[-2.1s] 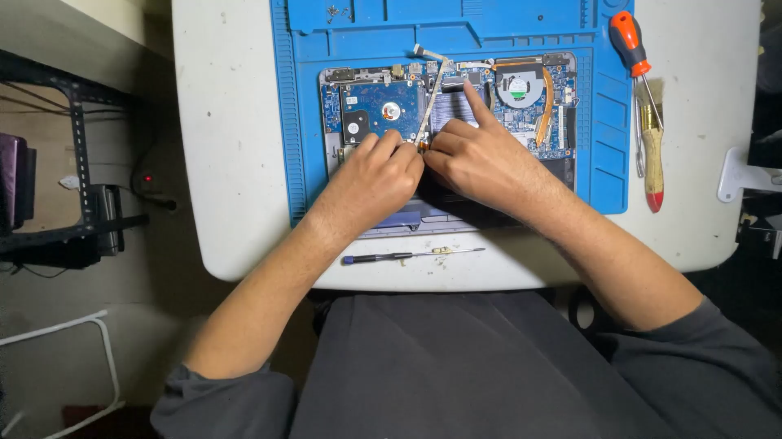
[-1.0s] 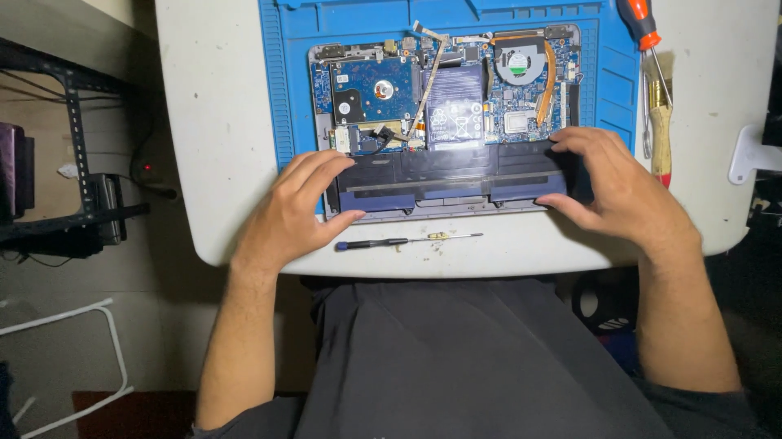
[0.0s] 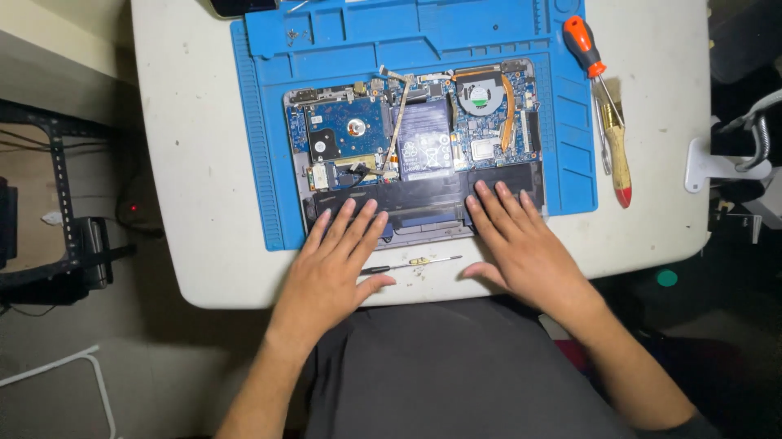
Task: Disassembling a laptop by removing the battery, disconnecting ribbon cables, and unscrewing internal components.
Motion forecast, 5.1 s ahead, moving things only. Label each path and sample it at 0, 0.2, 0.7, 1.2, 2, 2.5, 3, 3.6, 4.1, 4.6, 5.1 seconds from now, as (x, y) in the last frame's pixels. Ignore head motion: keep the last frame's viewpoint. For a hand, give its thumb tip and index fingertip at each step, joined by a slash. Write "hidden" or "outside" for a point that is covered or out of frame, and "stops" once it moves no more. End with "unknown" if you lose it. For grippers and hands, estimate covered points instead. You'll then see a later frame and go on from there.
thin beige-wrapped cable with white connector: (398, 123) (398, 123) (398, 123) (398, 123) (398, 123) (398, 123) (398, 123) (394, 171) (370, 166) (364, 153) (364, 168)
left hand: (396, 280)/(389, 217) (403, 288)/(391, 217) (414, 299)/(395, 228) (307, 220)/(296, 211) (306, 224)/(310, 214) (323, 203)/(314, 194) (377, 183)/(374, 144) (352, 185)/(363, 178) (331, 171)/(337, 170) (313, 174)/(318, 176) (312, 178)/(317, 180)
right hand: (461, 271)/(464, 203) (457, 280)/(467, 202) (446, 275)/(435, 211) (370, 271)/(350, 237) (349, 243)/(333, 235) (478, 196)/(477, 182) (483, 166)/(481, 146) (406, 155)/(399, 90) (372, 129)/(395, 109) (359, 241)/(370, 199) (350, 243)/(356, 209)

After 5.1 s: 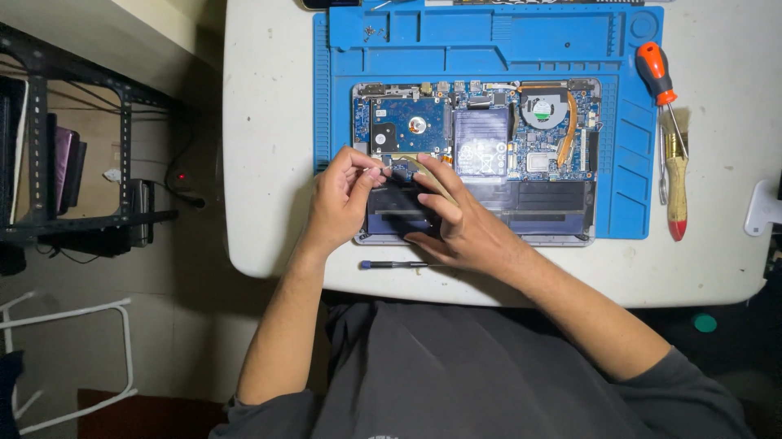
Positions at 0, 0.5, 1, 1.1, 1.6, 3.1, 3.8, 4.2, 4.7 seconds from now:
thin beige-wrapped cable with white connector: (419, 165) (395, 157) (317, 112) (316, 114) (344, 121) (476, 143) stops
left hand: (373, 167)/(377, 169) (339, 151)/(343, 153) (308, 153)/(311, 156) (308, 158)/(306, 158) (329, 183)/(332, 176) (364, 219)/(364, 191) (365, 223)/(365, 189) (426, 196)/(436, 196) (421, 175)/(429, 178)
right hand: (400, 234)/(417, 201) (403, 236)/(424, 201) (404, 237)/(421, 203) (405, 238)/(418, 201) (397, 237)/(389, 208) (410, 247)/(398, 209) (466, 252)/(461, 208) (475, 197)/(466, 192) (458, 177)/(451, 173)

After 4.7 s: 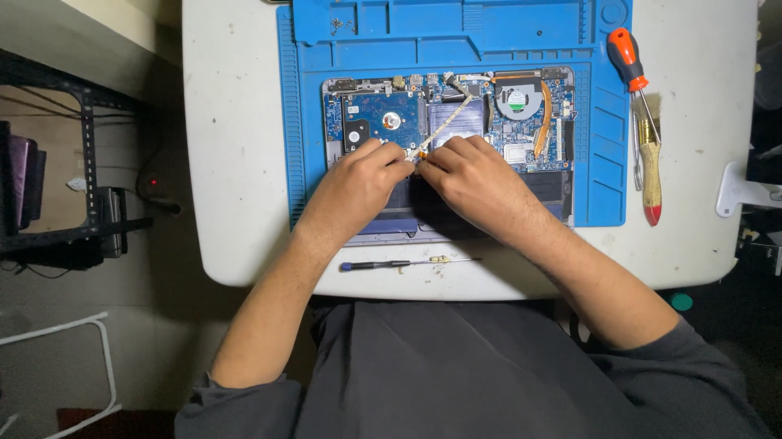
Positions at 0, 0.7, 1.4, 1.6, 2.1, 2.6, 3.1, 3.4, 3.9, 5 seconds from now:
left hand: (397, 170)/(405, 173) (421, 144)/(424, 132) (465, 116)/(489, 113) (446, 125)/(489, 105) (441, 125)/(473, 123) (443, 124)/(471, 124) (441, 124)/(470, 124) (446, 130)/(487, 115) (466, 122)/(487, 119) (490, 95)/(496, 97)
right hand: (435, 170)/(428, 166) (488, 164)/(502, 173) (514, 98)/(515, 92) (504, 91)/(502, 91) (505, 94)/(508, 94) (503, 93)/(508, 94) (502, 78)/(501, 84) (509, 97)/(498, 91) (509, 115)/(505, 100) (482, 189)/(477, 153)

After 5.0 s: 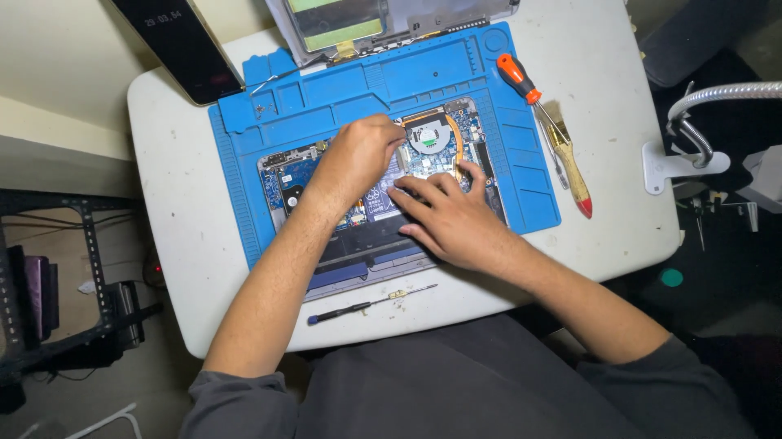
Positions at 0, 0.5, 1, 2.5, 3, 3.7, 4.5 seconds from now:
right hand: (400, 228)/(394, 195) (398, 236)/(390, 195) (385, 243)/(382, 194) (382, 245)/(382, 196) (389, 248)/(387, 200) (395, 251)/(390, 203) (431, 180)/(431, 151)

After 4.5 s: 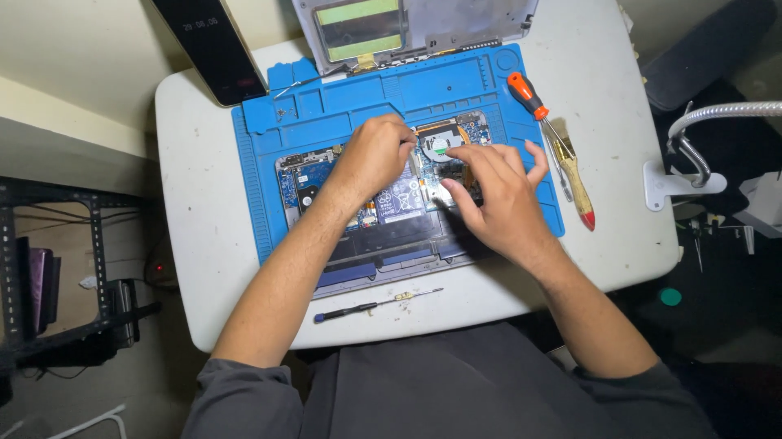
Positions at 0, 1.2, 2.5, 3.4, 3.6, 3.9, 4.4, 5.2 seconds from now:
thin beige-wrapped cable with white connector: hidden hidden (372, 183) (367, 221) (366, 241) (362, 246) (359, 253) hidden
left hand: (408, 146)/(414, 144) (408, 143)/(414, 145) (313, 217)/(307, 208) (328, 242)/(328, 229) (340, 239)/(340, 233) (336, 242)/(343, 236) (333, 240)/(342, 238) (332, 231)/(338, 229)
right hand: (446, 182)/(448, 155) (466, 204)/(484, 204) (442, 174)/(420, 149) (386, 223)/(390, 219) (381, 225)/(376, 210) (372, 239)/(372, 234) (349, 226)/(348, 226) (355, 220)/(353, 218)

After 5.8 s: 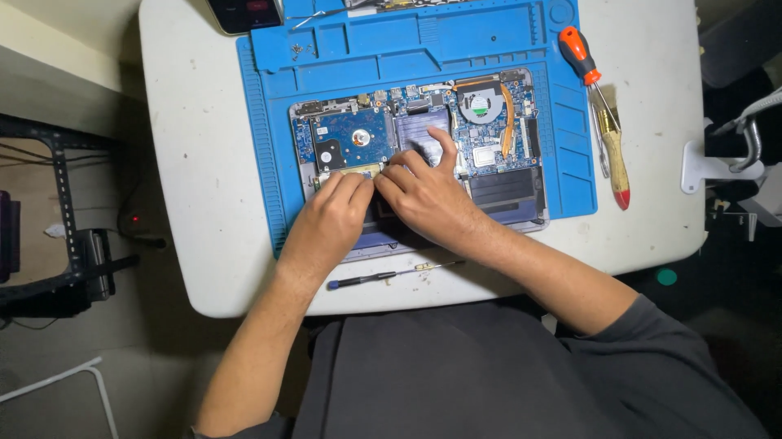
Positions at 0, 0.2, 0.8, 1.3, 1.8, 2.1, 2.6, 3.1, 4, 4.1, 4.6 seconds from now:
thin beige-wrapped cable with white connector: hidden (400, 214) (394, 210) (396, 212) (471, 176) (476, 172) (478, 172) (482, 176) (463, 172) stops
left hand: (367, 192)/(373, 190) (368, 186)/(371, 182) (472, 203)/(475, 189) (465, 190)/(482, 175) (469, 177)/(463, 185) (467, 177)/(471, 185) (470, 172)/(474, 180) (471, 179)/(477, 187) (456, 174)/(460, 171) stops
right hand: (388, 179)/(382, 178) (413, 170)/(403, 170) (505, 185)/(487, 173) (483, 182)/(480, 179) (505, 172)/(502, 162) (497, 175)/(494, 166) (490, 178)/(495, 169) (491, 177)/(494, 170) (475, 168)/(478, 168) stops

